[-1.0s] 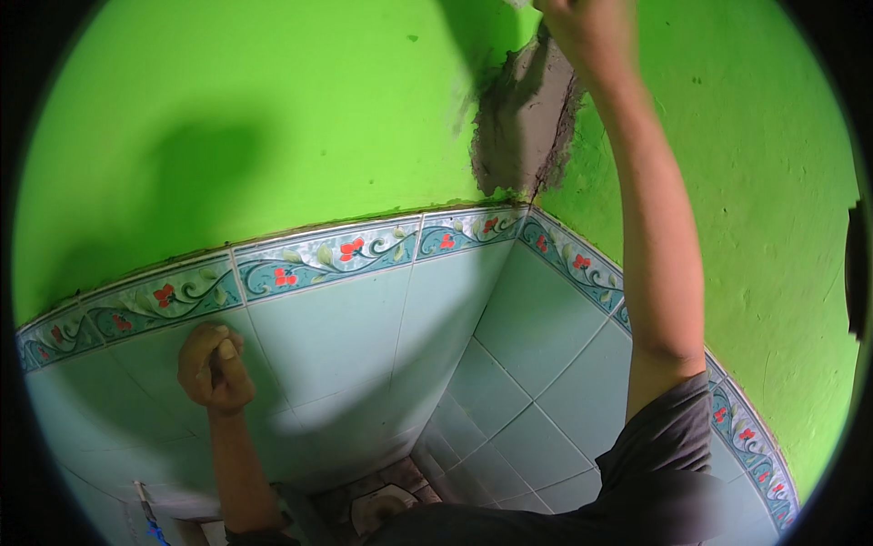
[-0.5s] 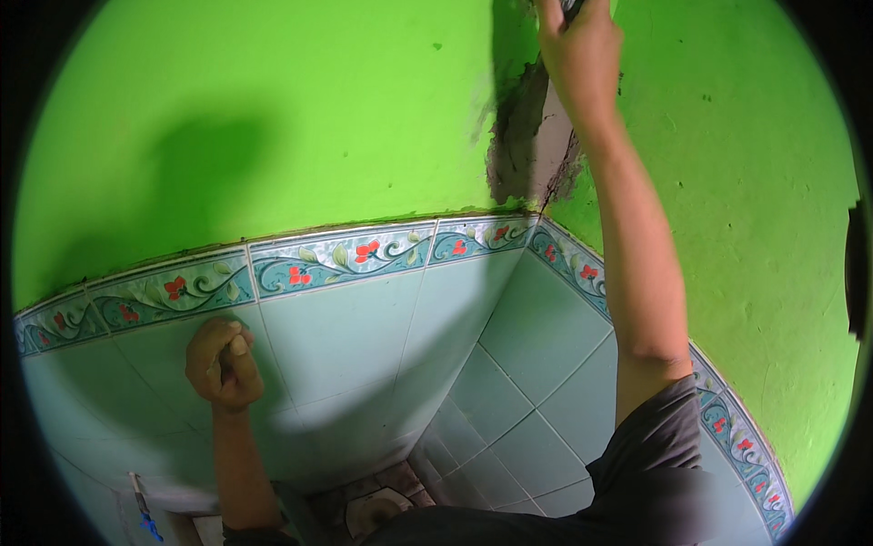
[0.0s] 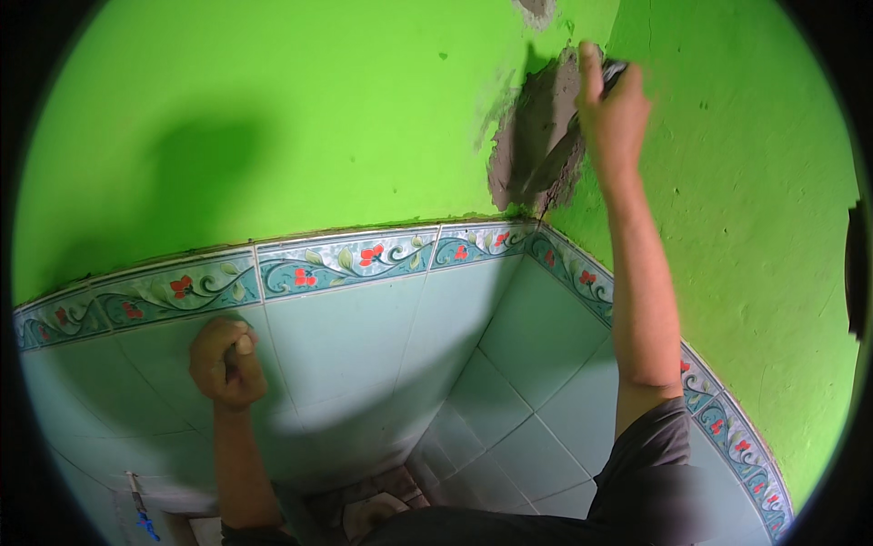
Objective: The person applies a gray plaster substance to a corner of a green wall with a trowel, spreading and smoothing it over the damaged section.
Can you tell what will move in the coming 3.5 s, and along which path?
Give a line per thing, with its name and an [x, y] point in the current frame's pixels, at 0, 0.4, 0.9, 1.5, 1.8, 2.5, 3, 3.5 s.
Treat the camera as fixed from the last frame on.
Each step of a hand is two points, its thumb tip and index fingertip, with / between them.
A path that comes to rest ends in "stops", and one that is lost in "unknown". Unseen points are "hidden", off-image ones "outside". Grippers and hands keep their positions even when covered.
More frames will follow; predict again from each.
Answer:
metal trowel with dark handle: [604, 79] [605, 17] [588, 105] [584, 91] [572, 84] [571, 55] [620, 72] [467, 277]
left hand: [239, 336]/[237, 325] [238, 336]/[237, 323] [240, 337]/[237, 324] [236, 335]/[236, 322] [233, 338]/[230, 324] [235, 335]/[234, 321] [236, 332]/[233, 319] [202, 381]/[200, 371]
right hand: [580, 49]/[606, 78] outside/[607, 24] [563, 72]/[587, 105] [557, 61]/[589, 92] [600, 12]/[617, 50] outside/[621, 20] [695, 25]/[681, 53] [580, 178]/[543, 196]

